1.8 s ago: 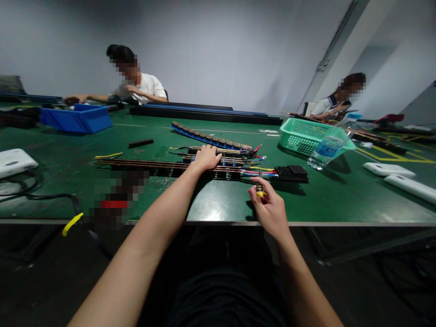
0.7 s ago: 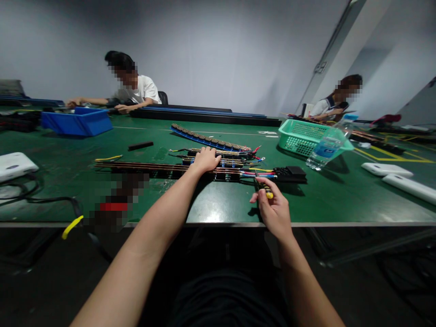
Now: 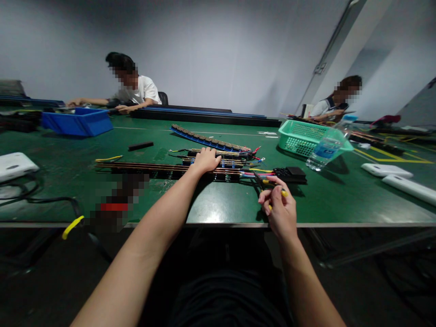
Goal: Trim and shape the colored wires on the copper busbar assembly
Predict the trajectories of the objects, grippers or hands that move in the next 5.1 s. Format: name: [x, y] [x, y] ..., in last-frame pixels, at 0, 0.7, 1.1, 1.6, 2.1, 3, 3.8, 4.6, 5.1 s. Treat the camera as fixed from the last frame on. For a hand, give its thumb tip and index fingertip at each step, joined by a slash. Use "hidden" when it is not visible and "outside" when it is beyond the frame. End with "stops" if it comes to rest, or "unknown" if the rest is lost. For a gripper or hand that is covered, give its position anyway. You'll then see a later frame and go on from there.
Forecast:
yellow and black handled pliers: [266, 189] [266, 187] [268, 188] [279, 170] [276, 169] [275, 170] [272, 163] [266, 169] [261, 193]
right hand: [275, 184]/[266, 178] [268, 187]/[264, 181] [277, 187]/[270, 184] [287, 163]/[281, 163] [279, 161]/[274, 163] [279, 163]/[274, 163] [274, 155]/[269, 158] [259, 167]/[258, 168] [253, 193]/[251, 188]

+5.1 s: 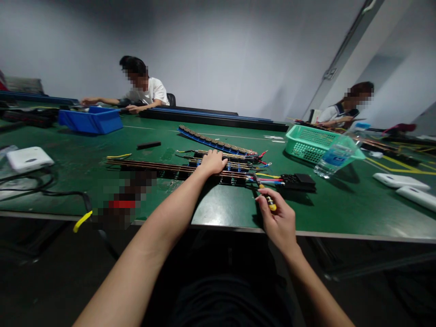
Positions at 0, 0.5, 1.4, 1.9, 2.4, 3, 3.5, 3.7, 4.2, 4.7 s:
yellow and black handled pliers: [267, 198] [272, 190] [269, 194] [269, 193] [272, 192] [274, 195] [262, 201] [264, 204] [272, 198] [270, 194]
right hand: [259, 197]/[258, 192] [267, 197]/[268, 186] [266, 198]/[264, 189] [267, 195]/[264, 186] [284, 191]/[274, 186] [277, 192]/[270, 187] [251, 198]/[249, 198] [253, 202]/[250, 201] [274, 202]/[269, 194] [274, 197]/[269, 191]

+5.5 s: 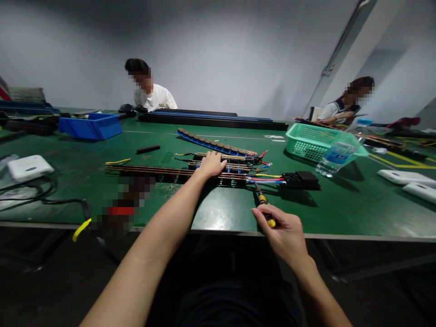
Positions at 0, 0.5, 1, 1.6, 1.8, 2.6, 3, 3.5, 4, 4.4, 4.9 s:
yellow and black handled pliers: [264, 205] [271, 205] [259, 205] [271, 200] [271, 196] [269, 206] [281, 194] [281, 185] [281, 176] [280, 174] [278, 173]
right hand: [252, 211]/[253, 216] [262, 202]/[258, 205] [246, 211]/[249, 217] [277, 195]/[268, 203] [308, 189]/[286, 197] [270, 205]/[259, 194] [282, 189]/[273, 181] [278, 187]/[274, 177] [280, 172]/[279, 169] [275, 171]/[275, 167] [272, 169]/[271, 172]

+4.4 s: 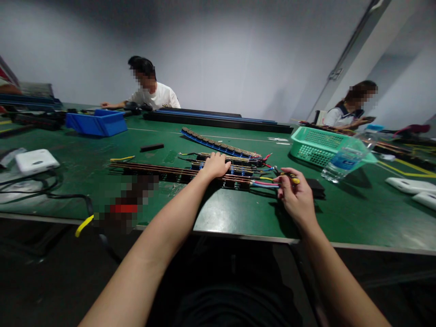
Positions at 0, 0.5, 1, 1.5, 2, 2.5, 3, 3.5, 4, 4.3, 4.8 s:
yellow and black handled pliers: [285, 177] [283, 177] [284, 179] [294, 184] [277, 195] [278, 194] [280, 192] [304, 213] [272, 203] [276, 206] [282, 206]
right hand: [281, 175]/[280, 170] [278, 172]/[276, 175] [275, 175]/[275, 179] [289, 181]/[286, 182] [277, 201]/[272, 198] [278, 199]/[274, 197] [292, 190]/[284, 191] [317, 213]/[309, 202] [263, 213]/[254, 207] [263, 202]/[266, 210] [275, 204]/[273, 204]

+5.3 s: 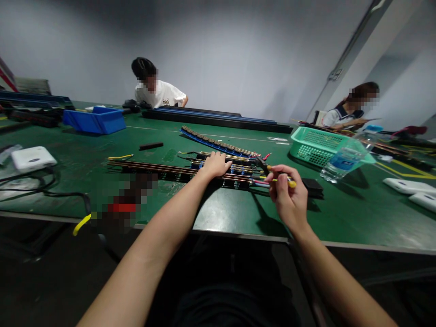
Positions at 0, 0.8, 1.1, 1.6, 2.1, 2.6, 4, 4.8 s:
yellow and black handled pliers: [274, 174] [259, 176] [257, 177] [266, 159] [269, 164] [274, 165] [285, 175] [273, 173]
left hand: [231, 162]/[224, 159] [232, 162]/[225, 160] [231, 162]/[224, 159] [232, 161]/[225, 160] [226, 156]/[221, 154] [224, 153]/[219, 151] [234, 163]/[227, 160] [234, 164]/[227, 160]
right hand: [279, 175]/[271, 172] [254, 178]/[251, 176] [252, 179]/[248, 177] [264, 152]/[260, 154] [267, 157]/[262, 158] [273, 161]/[268, 162] [289, 165]/[281, 169] [264, 171]/[264, 176]

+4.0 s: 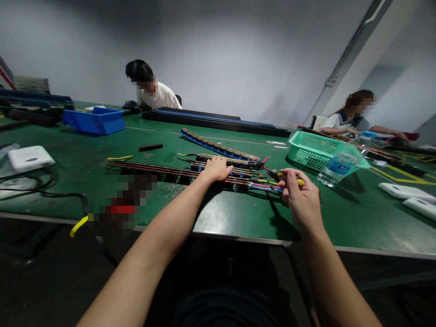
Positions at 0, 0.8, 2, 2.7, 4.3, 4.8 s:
yellow and black handled pliers: [283, 178] [271, 176] hidden [276, 167] [281, 154] [264, 162]
right hand: [287, 168]/[279, 172] [263, 173]/[263, 179] unknown

